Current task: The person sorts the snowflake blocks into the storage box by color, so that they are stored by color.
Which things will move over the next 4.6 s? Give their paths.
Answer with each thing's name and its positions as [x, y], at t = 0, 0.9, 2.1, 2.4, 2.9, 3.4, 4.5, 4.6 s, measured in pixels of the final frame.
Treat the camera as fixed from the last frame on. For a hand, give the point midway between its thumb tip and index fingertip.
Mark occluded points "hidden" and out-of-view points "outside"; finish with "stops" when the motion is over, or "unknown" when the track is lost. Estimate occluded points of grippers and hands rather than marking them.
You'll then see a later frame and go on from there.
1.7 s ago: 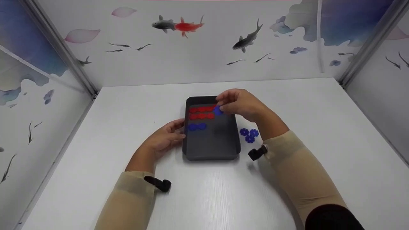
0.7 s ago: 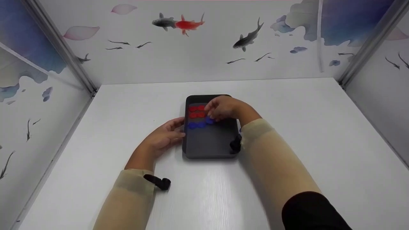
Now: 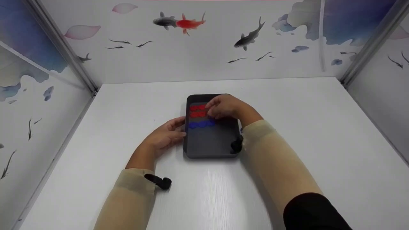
blue snowflake block: [255, 131] [255, 131] [255, 131] [255, 131] [256, 130] [256, 128] [220, 116] [218, 116]
right hand: [211, 113] [236, 111] [259, 128] [258, 130] [259, 130] [259, 126] [220, 112] [218, 112]

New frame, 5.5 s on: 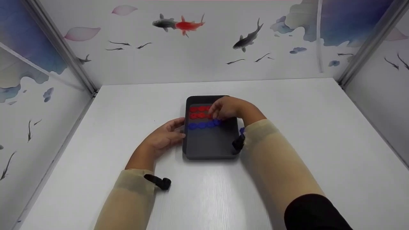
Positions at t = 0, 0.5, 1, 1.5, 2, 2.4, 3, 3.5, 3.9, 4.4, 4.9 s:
blue snowflake block: [242, 130] [242, 130] [242, 130] [242, 130] [242, 130] [242, 130] [243, 129] [243, 128] [244, 126] [231, 117] [205, 112]
right hand: [219, 118] [217, 115] [222, 110] [242, 116] [247, 123] [246, 126] [246, 128] [246, 130] [247, 124] [234, 116] [209, 111]

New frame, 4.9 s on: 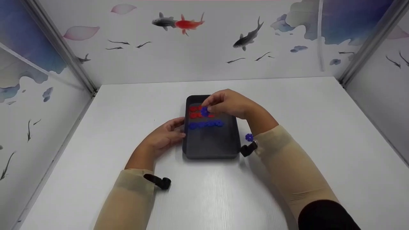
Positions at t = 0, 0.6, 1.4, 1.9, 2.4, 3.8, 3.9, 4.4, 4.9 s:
blue snowflake block: [205, 112] [192, 119] [193, 132] stops
right hand: [209, 110] [196, 117] [198, 128] [197, 118] [219, 114] [254, 137] [253, 137] [256, 133] [252, 127]

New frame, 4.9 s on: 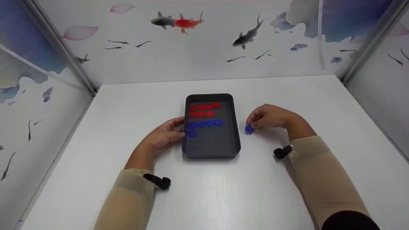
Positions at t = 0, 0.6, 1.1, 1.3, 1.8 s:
blue snowflake block: [249, 129] [228, 117] [206, 114] [202, 118] [201, 128]
right hand: [252, 126] [231, 114] [208, 112] [204, 115] [205, 124]

